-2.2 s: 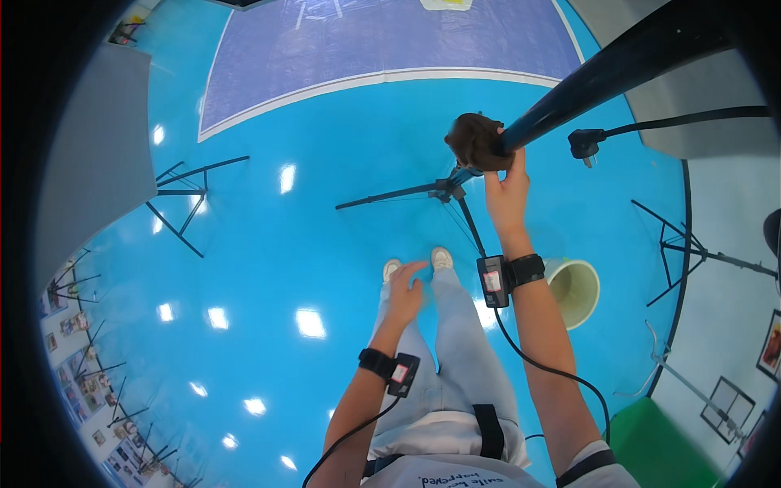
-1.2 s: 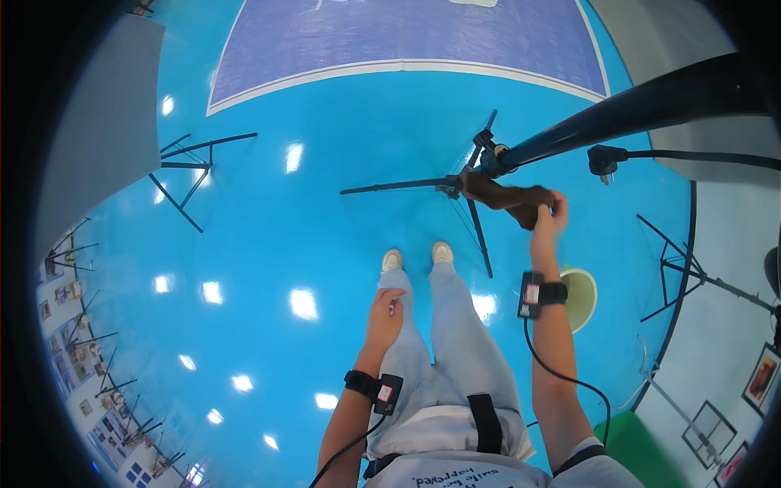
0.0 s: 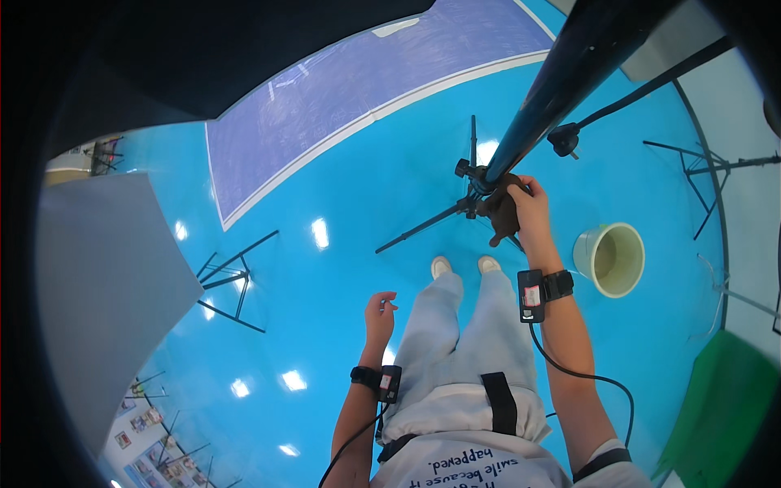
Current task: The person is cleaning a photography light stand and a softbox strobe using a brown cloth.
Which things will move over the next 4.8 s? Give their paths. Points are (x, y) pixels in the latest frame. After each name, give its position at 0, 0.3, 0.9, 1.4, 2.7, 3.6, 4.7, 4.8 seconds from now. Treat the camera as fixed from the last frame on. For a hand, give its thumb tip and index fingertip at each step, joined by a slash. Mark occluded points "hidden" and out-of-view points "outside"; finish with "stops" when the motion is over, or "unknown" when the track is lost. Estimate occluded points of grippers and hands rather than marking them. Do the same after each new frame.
brown cloth: (503, 207) (516, 182) (489, 201) (445, 192) (476, 250) (487, 154) (479, 146) (487, 169)
left hand: (387, 301)/(394, 292) (374, 282)/(383, 276) (372, 284)/(379, 278) (366, 277)/(374, 270) (438, 269)/(436, 254) (489, 164)/(496, 156) (493, 178)/(499, 160) (481, 190)/(490, 174)
right hand: (510, 180)/(511, 178) (495, 160)/(494, 158) (495, 183)/(500, 180) (467, 180)/(468, 186) (474, 245)/(476, 241) (497, 188)/(496, 154) (503, 198)/(502, 160) (505, 198)/(502, 159)

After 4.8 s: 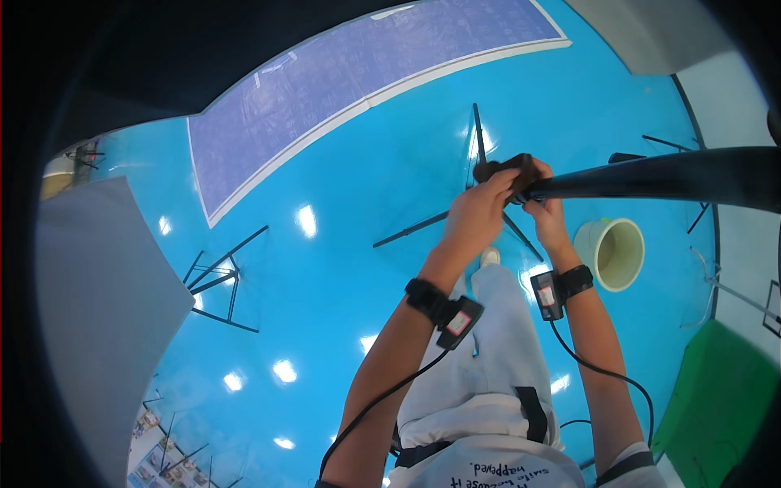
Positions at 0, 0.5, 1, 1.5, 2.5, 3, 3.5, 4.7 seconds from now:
brown cloth: (512, 172) (488, 147) (500, 186) (476, 209) (499, 192) (502, 189) (477, 184) (433, 238)
left hand: (507, 195)/(515, 176) (509, 180)/(513, 164) (501, 157)/(498, 155) (467, 181)/(482, 187) (498, 152)/(496, 158) (509, 154)/(503, 168) (463, 150)/(456, 168) (439, 261)/(441, 249)
right hand: (528, 202)/(527, 160) (523, 203)/(524, 160) (520, 199)/(518, 161) (522, 196)/(520, 159) (520, 190)/(523, 159) (520, 191)/(523, 162) (509, 194)/(510, 167) (510, 191)/(510, 166)

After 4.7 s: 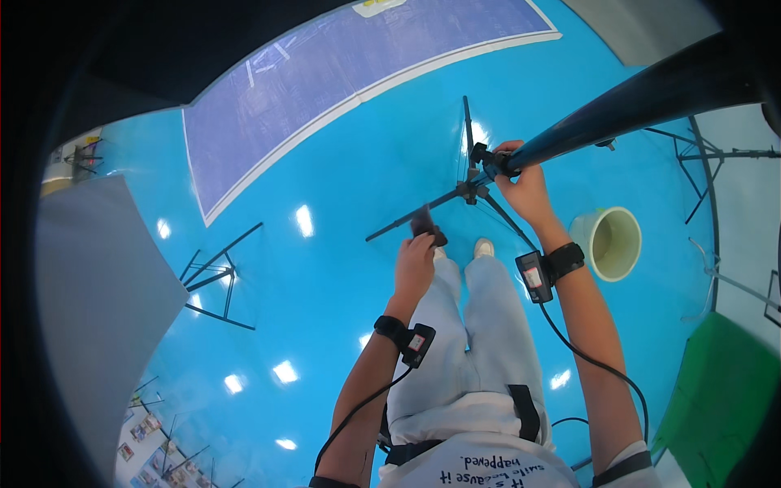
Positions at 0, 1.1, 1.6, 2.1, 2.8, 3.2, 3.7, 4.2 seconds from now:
brown cloth: (426, 227) (464, 162) (411, 321) (401, 346) (424, 193) (423, 192) (429, 207) (498, 175)
left hand: (432, 250)/(434, 238) (494, 175)/(501, 157) (426, 321)/(417, 326) (417, 367)/(406, 371) (436, 201)/(425, 187) (432, 198)/(424, 198) (424, 193)/(430, 192) (427, 176)/(421, 166)
right hand: (502, 176)/(501, 151) (505, 179)/(504, 163) (522, 253)/(528, 235) (518, 317)/(527, 313) (487, 242)/(490, 240) (442, 239)/(439, 232) (429, 218)/(432, 194) (506, 168)/(511, 168)

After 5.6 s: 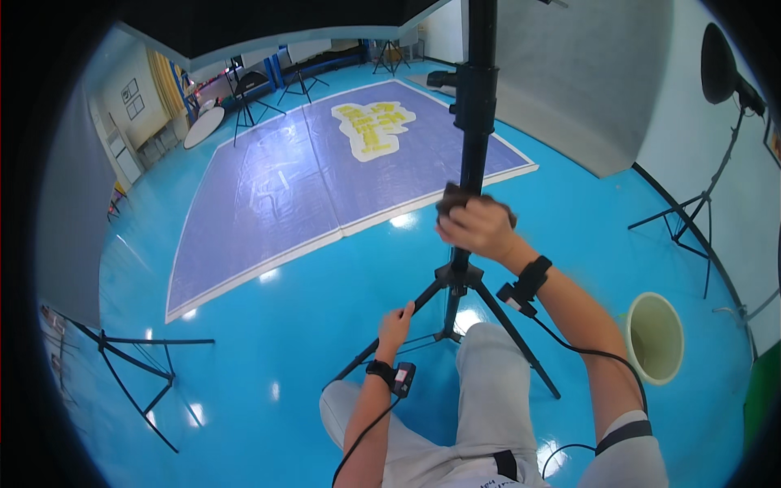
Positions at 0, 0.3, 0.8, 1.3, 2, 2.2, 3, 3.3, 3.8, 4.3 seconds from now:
brown cloth: (464, 205) (478, 188) (493, 208) (485, 288) (480, 288) (482, 285) (497, 303) (499, 308) (494, 304) (475, 286)
left hand: (413, 301)/(406, 321) (412, 300)/(406, 321) (412, 301)/(408, 319) (409, 302)/(405, 322) (411, 304)/(406, 323) (413, 304)/(407, 324) (412, 304)/(406, 322) (409, 303)/(405, 321) (403, 302)/(400, 321) (388, 307)/(389, 327)
right hand: (450, 220)/(456, 222) (477, 202)/(468, 189) (492, 215)/(484, 205) (478, 274)/(476, 271) (479, 277)/(472, 271) (480, 272)/(477, 269) (485, 276)/(481, 269) (489, 282)/(484, 273) (480, 268)/(474, 259) (465, 252)/(452, 248)

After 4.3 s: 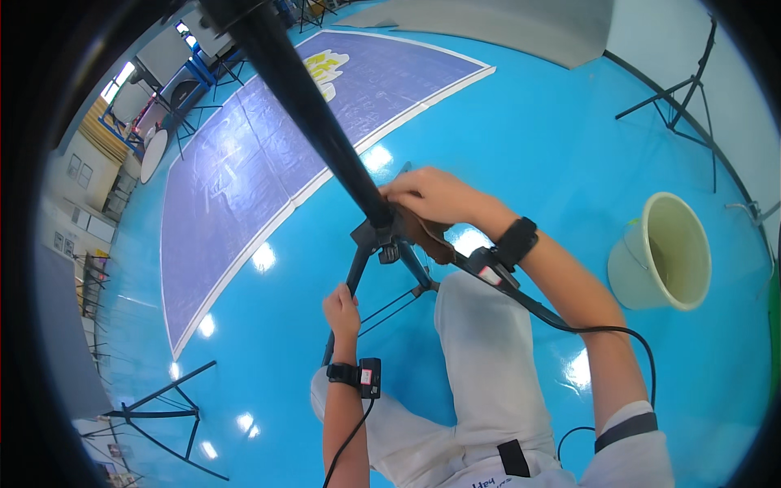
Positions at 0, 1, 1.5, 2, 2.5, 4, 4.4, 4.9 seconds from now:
brown cloth: (427, 234) (458, 232) (441, 249) (424, 266) (428, 312) (459, 252) (469, 243) (468, 247)
left hand: (342, 282)/(353, 302) (336, 290)/(350, 313) (359, 272)/(366, 294) (368, 267)/(374, 289) (371, 266)/(377, 286) stops
right hand: (401, 195)/(384, 193) (424, 212)/(394, 215) (397, 240)/(388, 221) (409, 236)/(393, 211) (406, 278)/(389, 252) (450, 222)/(421, 212) (462, 216)/(434, 207) (456, 218)/(432, 208)

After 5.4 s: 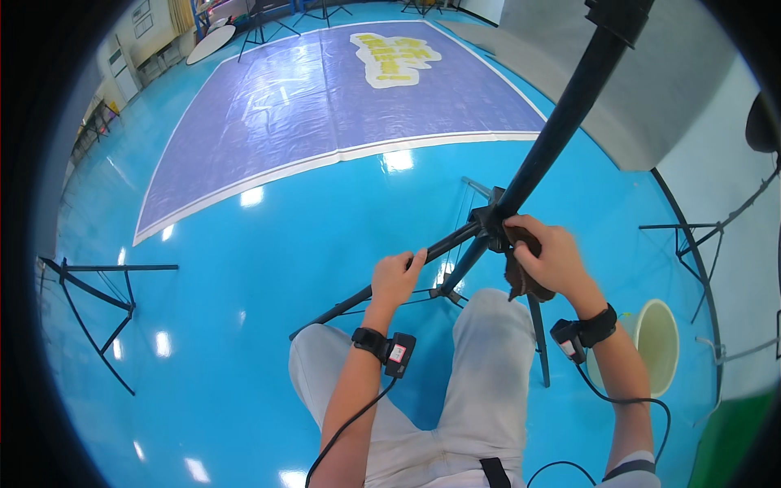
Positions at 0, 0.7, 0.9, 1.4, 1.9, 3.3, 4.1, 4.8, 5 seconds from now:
brown cloth: (525, 268) (505, 270) (528, 283) (510, 277) (424, 304) (466, 248) (536, 304) (519, 292) (532, 326)
left hand: (425, 248)/(412, 272) (423, 248)/(411, 272) (425, 248)/(411, 271) (425, 252)/(414, 269) (426, 289)/(426, 287) (472, 246)/(490, 222) (437, 283)/(448, 280) (389, 212)/(386, 250) (383, 207)/(385, 244)
right hand: (525, 243)/(513, 221) (504, 239)/(490, 217) (524, 253)/(514, 229) (503, 248)/(490, 224) (442, 320)/(434, 282) (521, 293)/(528, 291) (527, 298)/(555, 276) (505, 295)/(530, 283) (517, 327)/(537, 316)

